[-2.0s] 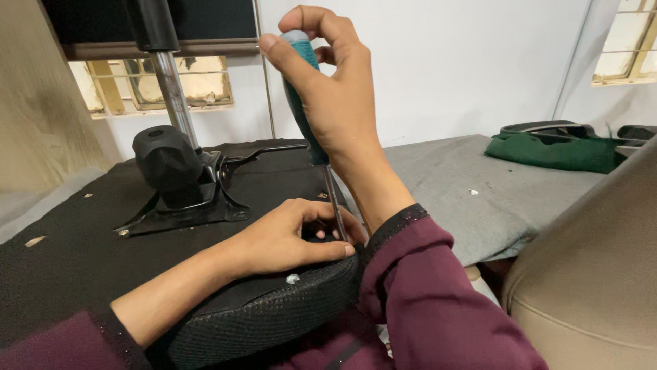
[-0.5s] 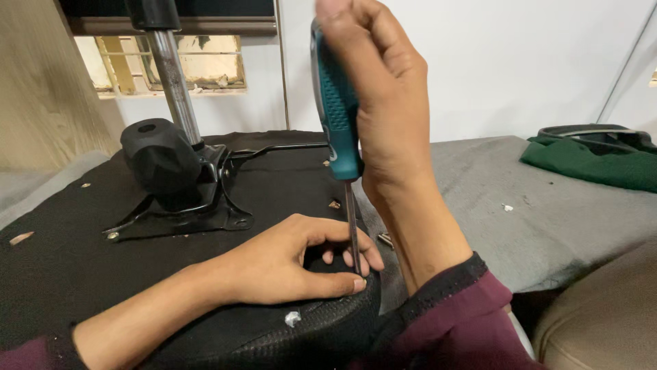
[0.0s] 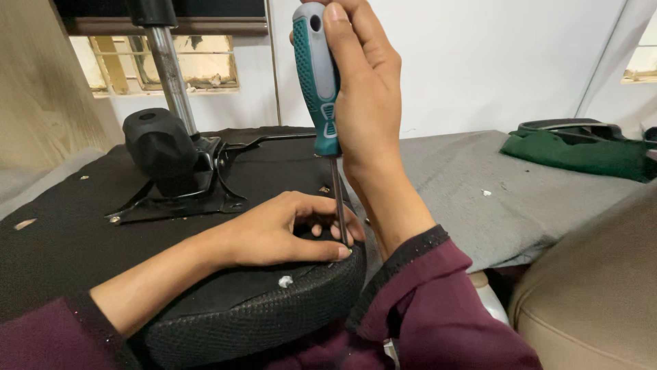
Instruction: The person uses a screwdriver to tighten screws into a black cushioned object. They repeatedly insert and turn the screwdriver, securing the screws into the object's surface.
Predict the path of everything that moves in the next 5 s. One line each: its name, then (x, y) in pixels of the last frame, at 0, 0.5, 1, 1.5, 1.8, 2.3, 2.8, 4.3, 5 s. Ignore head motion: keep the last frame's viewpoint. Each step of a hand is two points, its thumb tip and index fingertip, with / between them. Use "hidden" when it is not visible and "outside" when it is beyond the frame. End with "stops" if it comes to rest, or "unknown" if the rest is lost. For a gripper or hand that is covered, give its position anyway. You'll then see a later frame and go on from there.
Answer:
teal and gray screwdriver: (325, 128) (346, 128) (346, 131) (348, 135) (340, 125) (339, 136) (340, 143) (339, 141) (345, 134)
left hand: (343, 256)/(359, 241) (345, 258)/(356, 243) (344, 256)/(363, 239) (343, 261)/(366, 237) (341, 261)/(366, 237) (337, 252)/(365, 242) (343, 251)/(366, 247) (344, 266)/(351, 261) (346, 262)/(352, 258)
right hand: (332, 10)/(306, 17) (368, 7)/outside outside outside (335, 8)/outside (323, 25)/(333, 21) (342, 22)/(331, 38) (351, 10)/outside (332, 39)/(357, 28)

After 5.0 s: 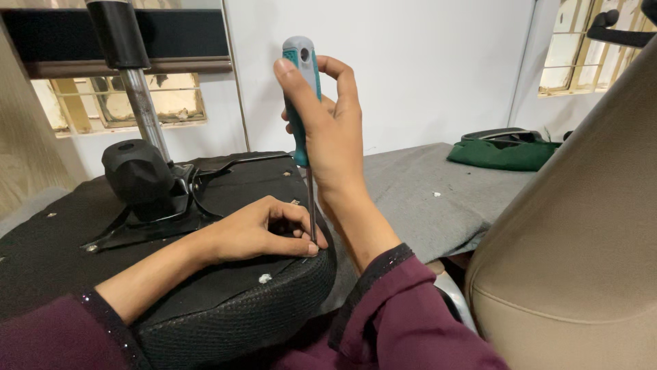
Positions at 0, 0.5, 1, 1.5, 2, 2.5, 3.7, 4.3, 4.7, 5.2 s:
teal and gray screwdriver: (301, 144) (307, 146) (288, 150) (284, 155) (289, 153) (296, 150) (295, 142) (294, 146) (300, 145) (290, 147)
left hand: (313, 253)/(318, 251) (315, 256)/(306, 255) (306, 253)/(310, 243) (309, 255)/(306, 242) (313, 255)/(312, 252) (314, 253)/(314, 253) (301, 250)/(306, 247) (305, 253)/(299, 251) (299, 258)/(313, 246) (301, 259)/(288, 253)
right hand: (283, 73)/(304, 65) (299, 117)/(302, 112) (295, 165)/(294, 153) (289, 180)/(299, 162) (286, 180)/(302, 165) (299, 179)/(293, 175) (296, 182)/(284, 171) (297, 188)/(283, 180) (293, 200)/(290, 181) (297, 199)/(285, 175)

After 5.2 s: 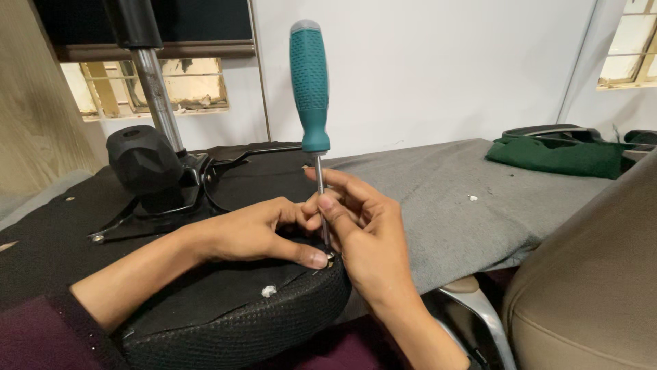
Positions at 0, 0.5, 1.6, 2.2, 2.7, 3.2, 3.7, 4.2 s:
teal and gray screwdriver: (315, 138) (309, 141) (317, 139) (324, 137) (311, 139) (315, 137) (331, 138) (334, 139)
left hand: (322, 264)/(308, 255) (326, 269)/(318, 253) (320, 265)/(327, 262) (330, 260)/(326, 259) (330, 260)/(319, 258) (331, 259)/(327, 257) (331, 266)/(336, 260) (334, 267)/(322, 260)
right hand: (320, 198)/(309, 169) (310, 196)/(307, 183) (312, 199)/(316, 176) (327, 193)/(312, 172) (321, 196)/(314, 183) (319, 189)/(310, 177) (322, 192)/(319, 175) (332, 185)/(319, 159)

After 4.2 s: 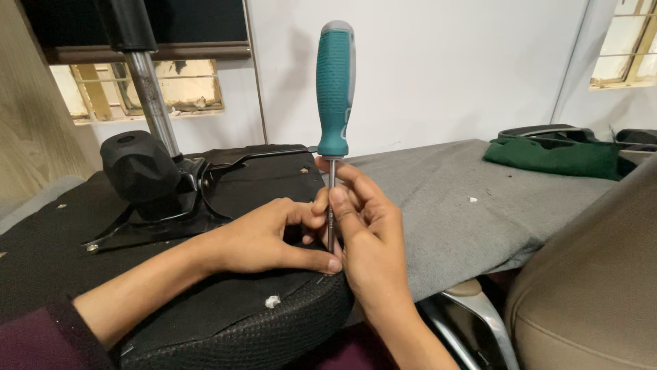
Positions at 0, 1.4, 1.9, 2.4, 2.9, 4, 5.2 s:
teal and gray screwdriver: (333, 141) (337, 138) (338, 137) (337, 140) (313, 141) (329, 143) (320, 144)
left hand: (334, 271)/(321, 263) (326, 251)/(326, 255) (327, 234)/(333, 237) (338, 236)/(340, 232) (329, 238)/(340, 237) (328, 245)/(343, 240) (327, 256)/(341, 251)
right hand: (331, 188)/(318, 161) (331, 195)/(334, 168) (326, 190)/(316, 175) (329, 184)/(319, 168) (321, 187)/(320, 174) (329, 189)/(316, 175) (325, 189)/(319, 180)

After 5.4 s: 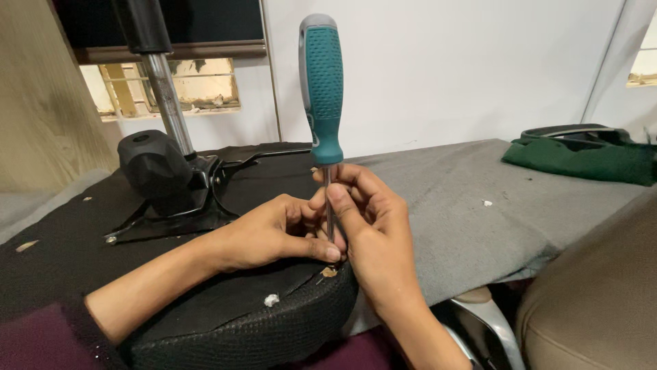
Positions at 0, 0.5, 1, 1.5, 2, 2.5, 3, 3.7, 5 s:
teal and gray screwdriver: (326, 144) (337, 143) (334, 144) (328, 144) (340, 146) (334, 144) (317, 146) (351, 146) (321, 142)
left hand: (333, 255)/(337, 251) (325, 243)/(344, 249) (329, 245)/(342, 243) (332, 265)/(335, 258) (328, 251)/(345, 252) (336, 255)/(334, 251) (336, 261)/(305, 239) (333, 262)/(344, 258) (323, 254)/(334, 252)
right hand: (330, 183)/(317, 172) (328, 187)/(326, 169) (322, 199)/(320, 182) (328, 197)/(315, 180) (329, 203)/(330, 195) (326, 207)/(327, 189) (324, 196)/(310, 186) (340, 203)/(331, 182) (320, 188)/(316, 179)

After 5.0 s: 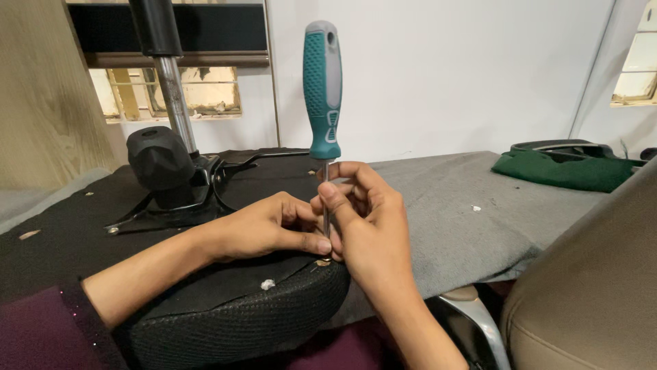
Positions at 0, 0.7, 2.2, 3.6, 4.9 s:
teal and gray screwdriver: (325, 143) (326, 142) (308, 143) (312, 144) (325, 144)
left hand: (325, 248)/(335, 248) (324, 237)/(335, 241) (324, 238)/(321, 233) (322, 270)/(329, 262) (335, 264)/(291, 242)
right hand: (324, 185)/(320, 177) (323, 176)/(321, 170) (306, 166)/(287, 162) (316, 179)/(315, 170) (326, 190)/(314, 187)

